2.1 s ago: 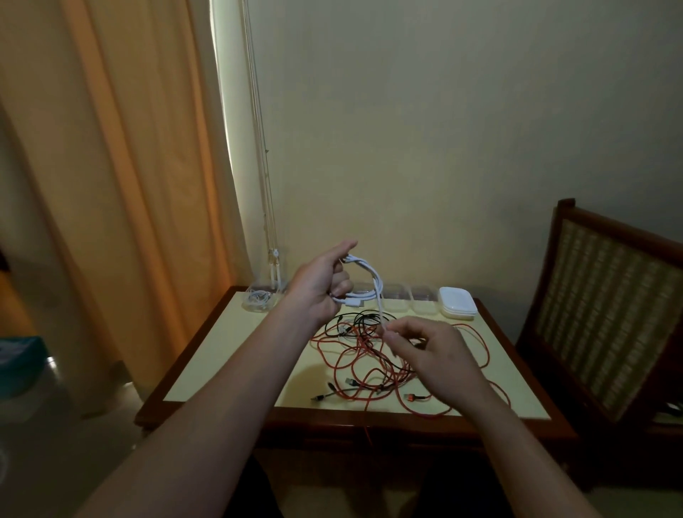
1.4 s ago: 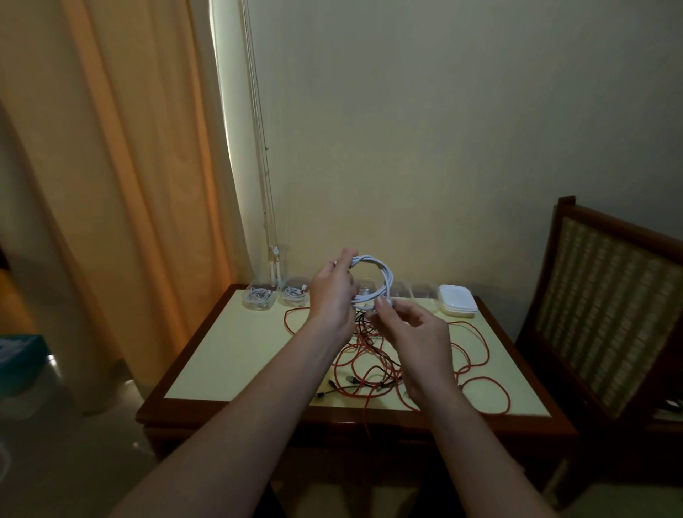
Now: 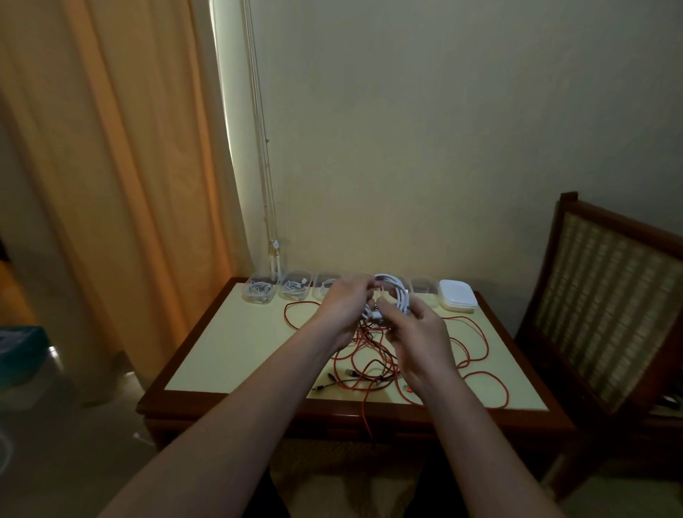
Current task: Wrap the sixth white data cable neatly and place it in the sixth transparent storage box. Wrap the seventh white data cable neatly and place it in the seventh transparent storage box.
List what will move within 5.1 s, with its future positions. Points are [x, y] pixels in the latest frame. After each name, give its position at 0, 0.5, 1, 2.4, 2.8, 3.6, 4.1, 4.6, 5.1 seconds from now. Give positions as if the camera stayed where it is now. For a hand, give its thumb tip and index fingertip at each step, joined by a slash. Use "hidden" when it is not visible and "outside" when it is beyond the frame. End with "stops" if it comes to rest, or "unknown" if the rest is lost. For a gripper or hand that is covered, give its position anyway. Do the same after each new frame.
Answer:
white data cable: [386, 296] [370, 308] [363, 296] [381, 306] [370, 311] [349, 292] [331, 282] stops
left hand: [373, 283]/[387, 287] [376, 283]/[379, 289] [366, 271]/[367, 274] [389, 281]/[393, 286] [372, 285]/[376, 287] [305, 320]/[290, 316] [306, 314]/[284, 297] [308, 312]/[287, 296] [310, 315]/[290, 300]
right hand: [377, 302]/[380, 293] [371, 325]/[369, 312] [383, 309]/[380, 307] [389, 305]/[398, 314] [380, 311]/[374, 307] [353, 286]/[358, 285] [338, 278]/[341, 276] [329, 276]/[331, 275] [354, 291]/[353, 286]

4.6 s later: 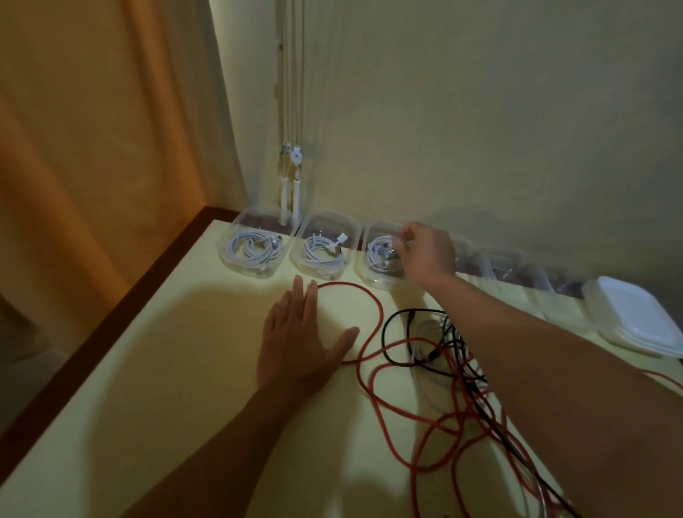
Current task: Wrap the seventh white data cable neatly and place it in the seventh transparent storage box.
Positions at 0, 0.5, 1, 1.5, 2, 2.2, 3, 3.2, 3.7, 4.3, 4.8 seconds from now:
white data cable: [440, 358] [440, 358] [440, 358] [440, 358] [440, 358] [447, 349] [522, 339] [579, 289] [679, 220] [633, 235] [657, 257]
tangle of red and black cables: [448, 406] [448, 406] [477, 429] [486, 424] [480, 428] [483, 431] [571, 434] [661, 474] outside outside outside
left hand: [354, 327]/[311, 277] [357, 332]/[316, 284] [457, 355]/[394, 303] [508, 482]/[485, 405] [478, 451]/[449, 390] [474, 440]/[441, 378] [471, 405]/[445, 376] [486, 370]/[471, 345] [617, 323]/[576, 258] outside outside
right hand: [396, 239]/[399, 236] [459, 294]/[456, 279] [618, 449]/[607, 423] [605, 510]/[571, 447] [590, 434]/[581, 431] [548, 425]/[559, 433] [672, 321]/[670, 341] outside outside outside outside

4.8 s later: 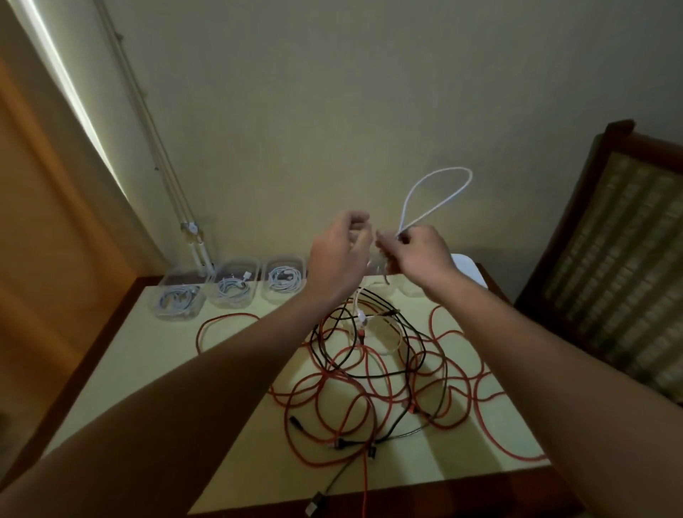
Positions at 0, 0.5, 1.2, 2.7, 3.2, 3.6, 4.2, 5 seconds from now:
white data cable: [390, 246] [407, 233] [409, 238] [419, 249] [443, 292] [434, 332] [415, 328] [422, 278]
tangle of red and black cables: [368, 379] [383, 374] [380, 382] [379, 391] [384, 399] [368, 380] [354, 354] [356, 375]
left hand: [369, 225]/[369, 218] [368, 287]/[366, 294] [341, 245]/[334, 256] [361, 301]/[359, 287] [320, 328]/[326, 331] [390, 488]/[372, 411] [308, 387]/[298, 363] [333, 335]/[324, 313]
right hand: [379, 232]/[381, 253] [444, 175]/[433, 193] [477, 262]/[466, 288] [448, 220]/[448, 239] [482, 250]/[482, 272] [456, 297]/[461, 318] [434, 312]/[441, 331] [450, 234]/[455, 256]

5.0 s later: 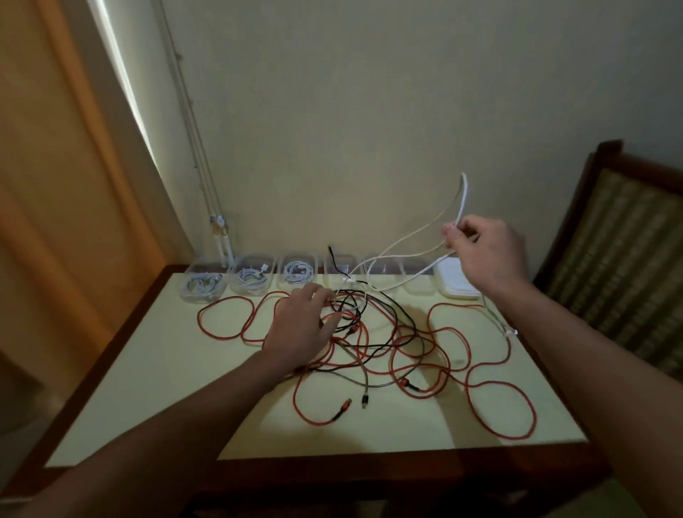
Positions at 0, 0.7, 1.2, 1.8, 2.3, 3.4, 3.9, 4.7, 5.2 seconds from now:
white data cable: [418, 256] [448, 241] [409, 267] [412, 325] [454, 396] [518, 322] [503, 428] [475, 303] [464, 305]
tangle of red and black cables: [361, 342] [366, 377] stops
left hand: [342, 312]/[335, 293] [391, 206]/[405, 215] [321, 165]/[349, 194] [417, 236]/[421, 259] [383, 168]/[391, 208] [228, 11]/outside [347, 93]/[353, 70] [403, 187]/[458, 154] [479, 148]/[493, 168]
right hand: [444, 225]/[448, 243] [493, 175]/[484, 201] [449, 241]/[419, 252] [494, 164]/[487, 163] [421, 156]/[411, 214] [508, 161]/[513, 166] [444, 169]/[462, 183] [489, 134]/[503, 178] [512, 151]/[511, 204]

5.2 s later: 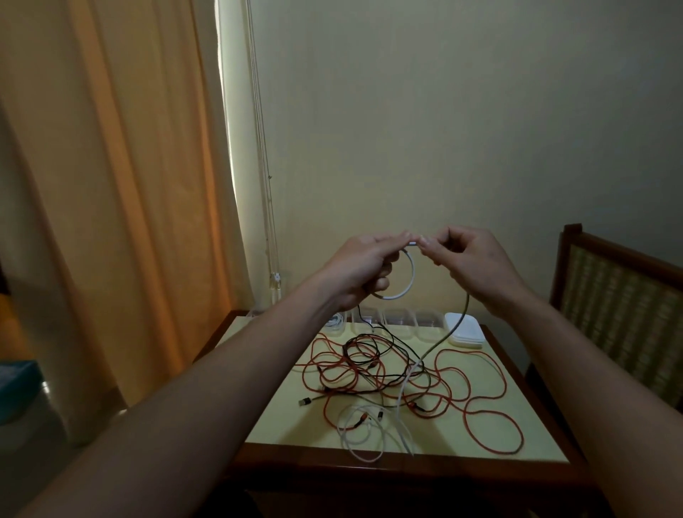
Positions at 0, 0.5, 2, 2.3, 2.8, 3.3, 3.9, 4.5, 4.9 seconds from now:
white data cable: [411, 297] [403, 244] [387, 279] [396, 281] [395, 282] [350, 221] [355, 232] [393, 263] [380, 257]
left hand: [409, 236]/[419, 243] [351, 205]/[364, 201] [369, 246]/[382, 246] [385, 229]/[398, 240] [387, 228]/[409, 231] [306, 207]/[323, 189] [327, 201]/[337, 193] [392, 229]/[408, 240] [374, 229]/[393, 227]
right hand: [419, 237]/[429, 256] [433, 244]/[433, 253] [393, 228]/[389, 259] [398, 224]/[410, 269] [393, 220]/[407, 270] [431, 244]/[434, 250] [410, 262]/[408, 276] [407, 226]/[408, 246] [415, 218]/[418, 243]

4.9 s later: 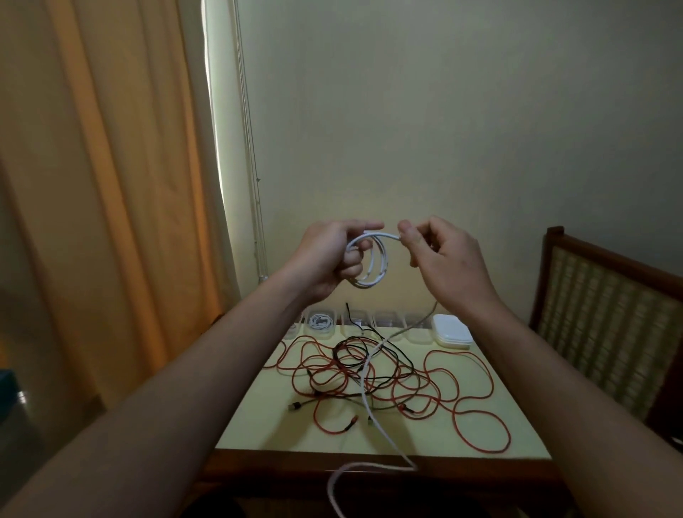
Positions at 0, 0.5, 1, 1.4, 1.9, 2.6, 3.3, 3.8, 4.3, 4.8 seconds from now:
white data cable: [369, 261] [384, 272] [389, 278] [389, 279] [383, 284] [315, 251] [376, 293] [383, 307] [380, 312] [380, 290]
left hand: [363, 233]/[381, 230] [391, 216]/[392, 232] [390, 211]/[398, 225] [394, 220]/[403, 230] [383, 234]/[393, 239] [280, 238]/[296, 223] [365, 263]/[373, 248] [384, 256]/[392, 262] [388, 257]/[398, 261] [374, 250]/[390, 250]
right hand: [403, 221]/[407, 246] [393, 218]/[397, 263] [395, 214]/[392, 253] [401, 216]/[399, 258] [391, 227]/[394, 270] [419, 296]/[420, 310] [397, 272]/[397, 303] [396, 254]/[380, 295] [393, 252]/[389, 291] [397, 251]/[393, 297]

